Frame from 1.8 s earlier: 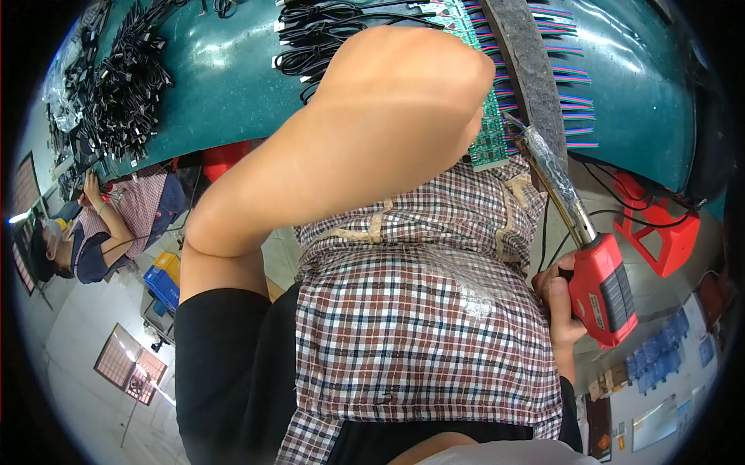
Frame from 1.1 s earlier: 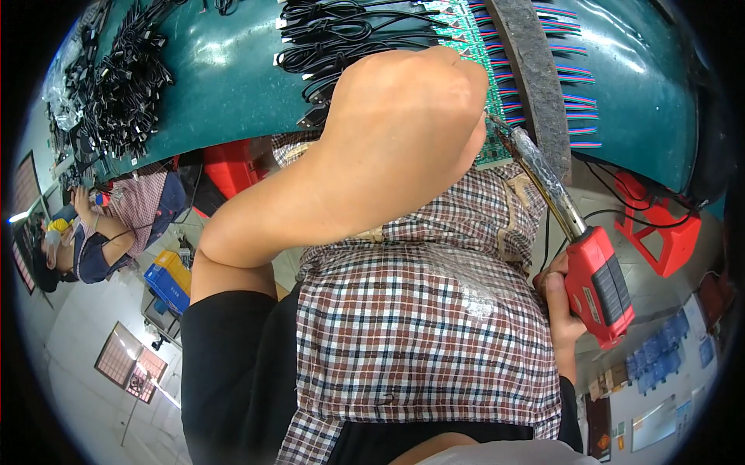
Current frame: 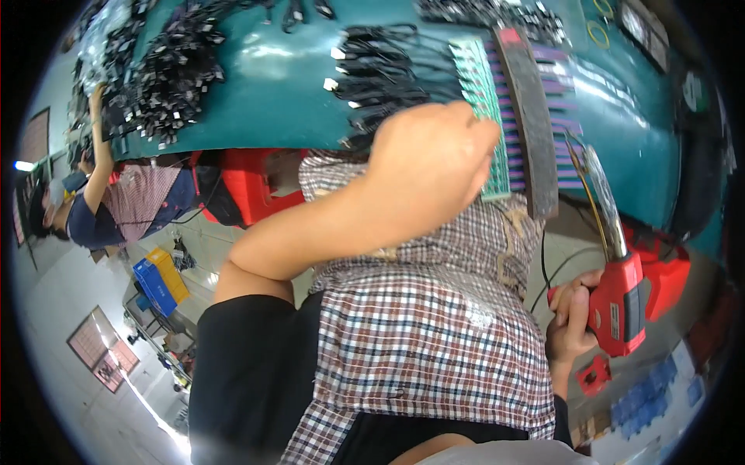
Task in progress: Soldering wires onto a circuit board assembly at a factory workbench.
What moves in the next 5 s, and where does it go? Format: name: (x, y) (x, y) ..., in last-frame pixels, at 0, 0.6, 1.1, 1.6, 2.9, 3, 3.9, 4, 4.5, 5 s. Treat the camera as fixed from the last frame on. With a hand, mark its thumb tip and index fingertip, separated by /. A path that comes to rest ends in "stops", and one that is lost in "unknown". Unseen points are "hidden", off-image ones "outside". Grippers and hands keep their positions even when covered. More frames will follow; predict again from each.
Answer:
red soldering gun: (615, 291) (663, 209) (660, 195) (650, 267) (603, 291) (596, 304) (572, 298) (572, 298) (582, 306) (589, 309)
coiled black USB cable: hidden (314, 16) (314, 24) (445, 118) (482, 181) (481, 179) (492, 172) stops
left hand: (479, 160)/(477, 151) (318, 34)/(304, 35) (322, 26)/(309, 25) (493, 122)/(483, 124) (498, 187)/(496, 182) (497, 182)/(491, 176) (497, 174)/(486, 169) unknown
right hand: (579, 287)/(584, 275) (624, 219)/(625, 204) (618, 206)/(620, 192) (565, 262)/(616, 235) (550, 304)/(573, 271) (546, 321)/(569, 287) (534, 305)/(540, 296) (536, 304)/(540, 294) (540, 312)/(548, 311) (549, 316)/(556, 310)

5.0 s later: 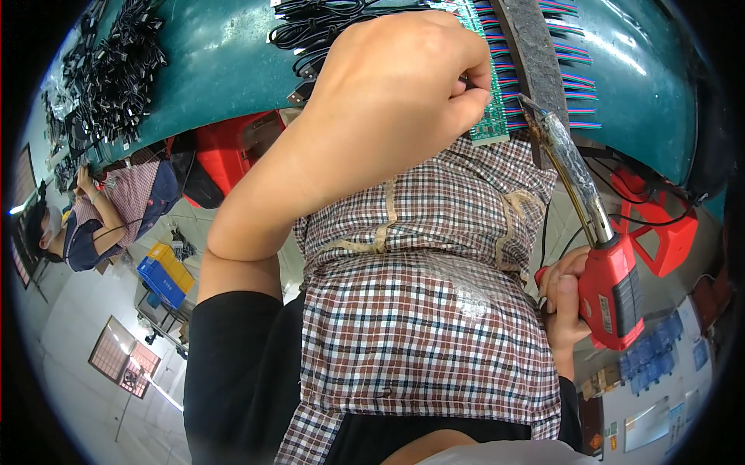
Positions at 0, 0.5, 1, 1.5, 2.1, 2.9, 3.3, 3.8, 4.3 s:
red soldering gun: (608, 273) (599, 268) (596, 266) (612, 271) (619, 271) (622, 266) stops
coiled black USB cable: (466, 81) (454, 113) (457, 116) (455, 113) (427, 99) stops
left hand: (474, 92)/(464, 80) (474, 103)/(464, 99) (472, 103)/(464, 101) (465, 100)/(457, 98) outside outside outside outside unknown
right hand: (557, 275)/(566, 269) (551, 274)/(557, 262) (545, 274)/(553, 272) (557, 271)/(564, 268) (577, 266)/(578, 265) (573, 263)/(581, 256) (576, 262)/(582, 256) (580, 259)/(580, 263) (580, 262)/(585, 252)

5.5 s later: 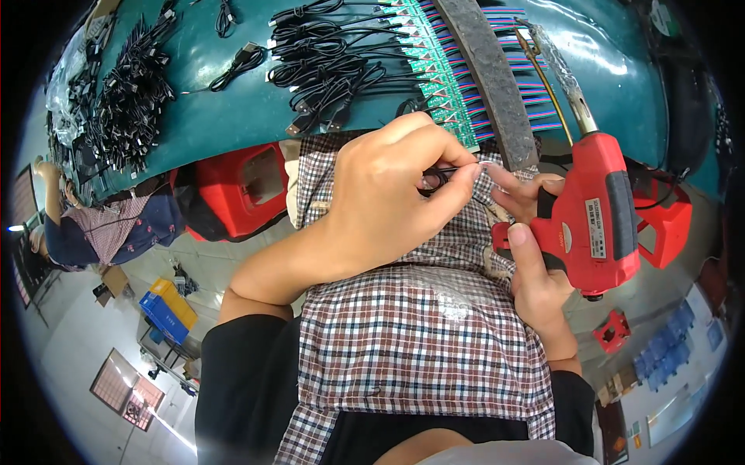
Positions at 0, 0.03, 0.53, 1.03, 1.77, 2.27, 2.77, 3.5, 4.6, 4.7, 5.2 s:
red soldering gun: (594, 198) (593, 198) (598, 254) (574, 253) (586, 261) (585, 264) (583, 262) (589, 263) (606, 251) (606, 253) (595, 264)
coiled black USB cable: (435, 178) (435, 179) (425, 152) (425, 147) (431, 146) (433, 148) (441, 148) hidden (417, 137) stops
left hand: (464, 168)/(461, 161) (463, 168)/(460, 161) (444, 137)/(439, 132) (438, 128)/(434, 127) (434, 128)/(431, 130) (438, 130)/(433, 132) (446, 134)/(433, 139) (444, 134)/(433, 141) (213, 63)/(204, 63) (206, 53)/(194, 50) (424, 129)/(427, 124)
right hand: (512, 228)/(541, 169) (511, 228)/(539, 171) (541, 270)/(560, 235) (529, 266)/(534, 257) (536, 269)/(543, 269) (539, 274)/(545, 261) (534, 274)/(540, 269) (541, 271)/(547, 270) (564, 259)/(565, 253) (565, 260)/(566, 253) (553, 269)/(556, 269)

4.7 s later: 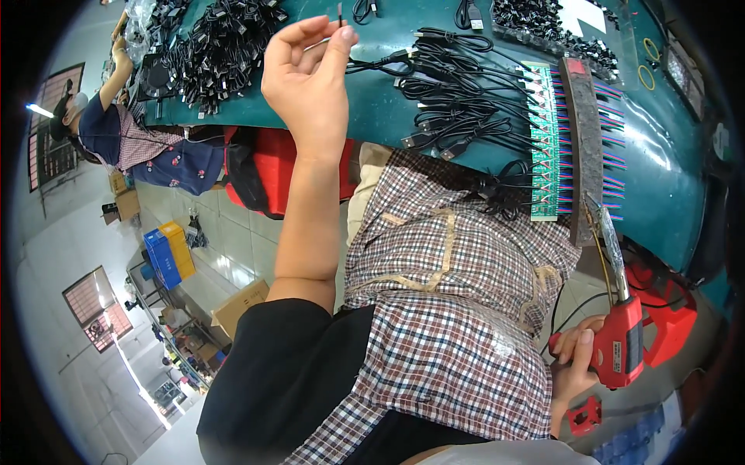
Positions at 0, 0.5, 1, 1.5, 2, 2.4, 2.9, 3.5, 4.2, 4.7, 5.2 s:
red soldering gun: (619, 331) (607, 338) (594, 342) (593, 337) (594, 344) (594, 344) (597, 346) (627, 341) (653, 224) (644, 173) (674, 191)
dark metal weight bar: (585, 149) (585, 149) (585, 149) (585, 149) (585, 149) (585, 149) (585, 149) (585, 149) (583, 151) (615, 132) (655, 158)
left hand: (346, 30)/(332, 21) (527, 188)/(535, 188) (526, 203)/(530, 202) (526, 202)/(529, 203) (525, 203)/(528, 204) (527, 205)/(525, 204) (527, 204)/(524, 204) (525, 205)/(522, 206) (523, 107)/(511, 61) (537, 118)/(519, 62) (531, 117)/(510, 61)
right hand: (585, 329)/(587, 324) (574, 334)/(575, 335) (558, 339)/(562, 334) (548, 340)/(559, 327) (554, 343)/(563, 333) (552, 343)/(560, 336) (555, 344)/(560, 343) (591, 333)/(595, 329) (590, 229)/(630, 207) (603, 175)/(651, 175) (637, 189)/(676, 199)

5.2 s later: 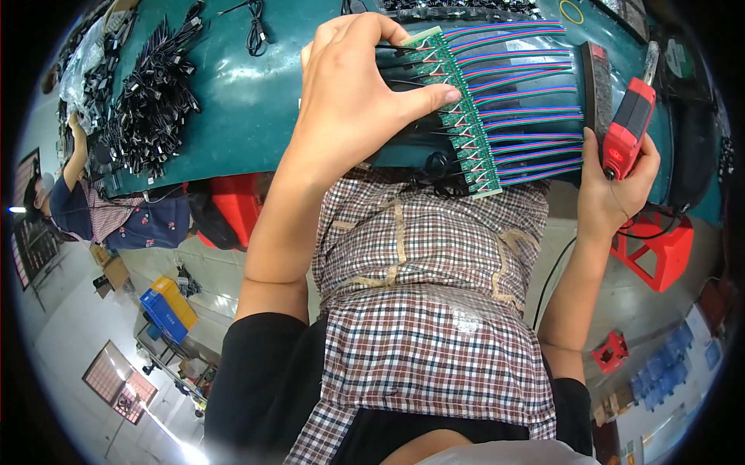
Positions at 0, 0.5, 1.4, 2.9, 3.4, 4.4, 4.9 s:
red soldering gun: (629, 122) (627, 114) (631, 113) (623, 128) (685, 219) (639, 152) (626, 156)
dark metal weight bar: (597, 93) (599, 93) (606, 90) (614, 99) (648, 144) (558, 129) (549, 127)
green circuit board strip with ribbon wires and black cables: (463, 112) (459, 113) (98, 95) hidden hidden hidden hidden
green circuit board strip with ribbon wires: hidden hidden hidden hidden (482, 61) (492, 114) (488, 116)
left hand: (440, 93)/(399, 44) (443, 106)/(401, 68) (69, 116)/(80, 98) unknown
right hand: (586, 130)/(633, 129) (590, 128)/(633, 127) (605, 130)/(640, 128) (599, 147)/(637, 142) (617, 169)/(666, 181) (553, 149)/(608, 135) (545, 155)/(610, 144)

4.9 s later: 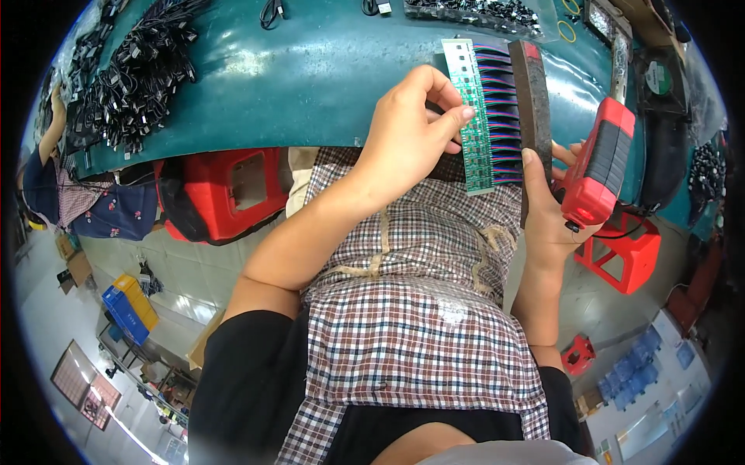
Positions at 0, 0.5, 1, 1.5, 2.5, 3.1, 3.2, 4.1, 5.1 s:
red soldering gun: (601, 153) (610, 167) (594, 154) (583, 139) (644, 179) (641, 250) (635, 250) (615, 256) (604, 211)
dark metal weight bar: (534, 122) (542, 130) (526, 111) (520, 110) (502, 113) stops
left hand: (470, 111)/(452, 102) (473, 119)/(458, 106) (464, 117)/(459, 99) (466, 121)/(461, 105) outside outside outside (322, 178)/(324, 170) (255, 98)/(263, 86)
right hand: (524, 153)/(586, 144) (531, 163)/(590, 153) (520, 153)/(581, 143) (517, 151)/(572, 131) (571, 175)/(601, 154) (575, 240)/(615, 220) (571, 241)/(608, 221) (554, 248)/(586, 228) (547, 210)/(560, 205)

